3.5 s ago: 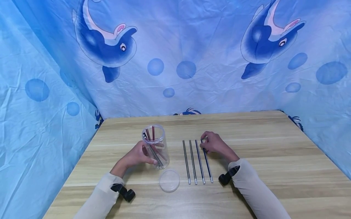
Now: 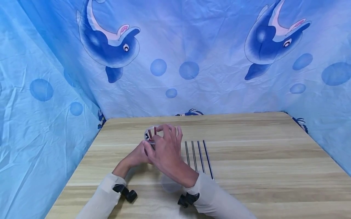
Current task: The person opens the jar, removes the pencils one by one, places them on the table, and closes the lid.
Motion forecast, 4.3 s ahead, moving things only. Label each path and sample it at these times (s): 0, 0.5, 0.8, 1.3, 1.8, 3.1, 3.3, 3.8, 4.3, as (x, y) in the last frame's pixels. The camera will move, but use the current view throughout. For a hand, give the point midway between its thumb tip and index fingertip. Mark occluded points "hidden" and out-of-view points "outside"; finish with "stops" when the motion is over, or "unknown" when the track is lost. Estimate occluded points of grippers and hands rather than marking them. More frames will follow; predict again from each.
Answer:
dark blue striped pencil: hidden hidden hidden (150, 140) (159, 144) (173, 115) (171, 114) (161, 107) (193, 92)
right hand: (144, 143) (143, 142) (145, 141) (144, 140) (147, 131) (170, 110) (171, 109) (175, 106) (212, 92)

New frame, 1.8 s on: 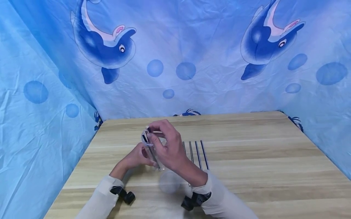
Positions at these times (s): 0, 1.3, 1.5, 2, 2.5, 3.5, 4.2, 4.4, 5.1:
dark blue striped pencil: (154, 146) (165, 119) (163, 118) (154, 113) (182, 97) (218, 155) (214, 162) stops
right hand: (143, 132) (167, 111) (168, 110) (171, 107) (208, 92) (208, 136) (205, 144) stops

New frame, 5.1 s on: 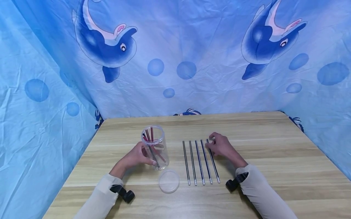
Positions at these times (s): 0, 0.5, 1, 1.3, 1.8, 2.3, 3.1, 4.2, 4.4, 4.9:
dark blue striped pencil: (152, 151) (152, 151) (152, 151) (152, 151) (152, 151) (144, 138) (147, 139) (162, 128) (168, 124) (183, 120)
right hand: (206, 141) (205, 135) (179, 132) (156, 135) (140, 140) (139, 140) (140, 136) (166, 113) (177, 111) (199, 108)

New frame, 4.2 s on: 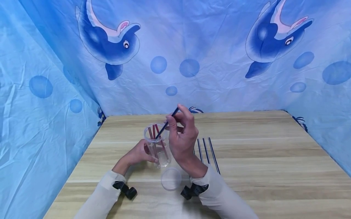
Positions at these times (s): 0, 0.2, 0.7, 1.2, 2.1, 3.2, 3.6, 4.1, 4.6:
dark blue striped pencil: (165, 126) (171, 122) (186, 118) (189, 126) (211, 142) (221, 157) stops
right hand: (170, 111) (181, 109) (203, 107) (200, 110) (207, 117) (211, 138) stops

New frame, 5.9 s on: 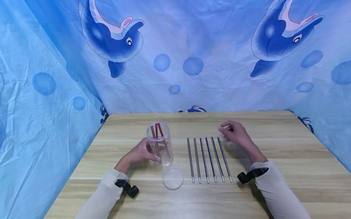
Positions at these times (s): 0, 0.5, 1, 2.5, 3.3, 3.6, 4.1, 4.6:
red striped pencil: (164, 139) (164, 139) (164, 139) (168, 149) (166, 147) (167, 147) (166, 135) (169, 123)
right hand: (218, 128) (192, 122) (172, 119) (155, 126) (155, 130) (157, 129) (163, 117) (176, 104)

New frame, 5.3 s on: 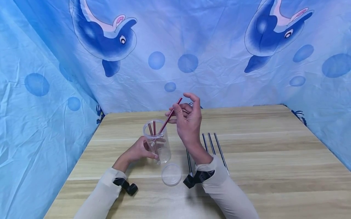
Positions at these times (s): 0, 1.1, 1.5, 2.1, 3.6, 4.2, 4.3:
red striped pencil: (167, 120) (193, 103) (211, 122) (228, 131) (229, 154) stops
right hand: (175, 99) (206, 85) (215, 100) (222, 111) (218, 135) stops

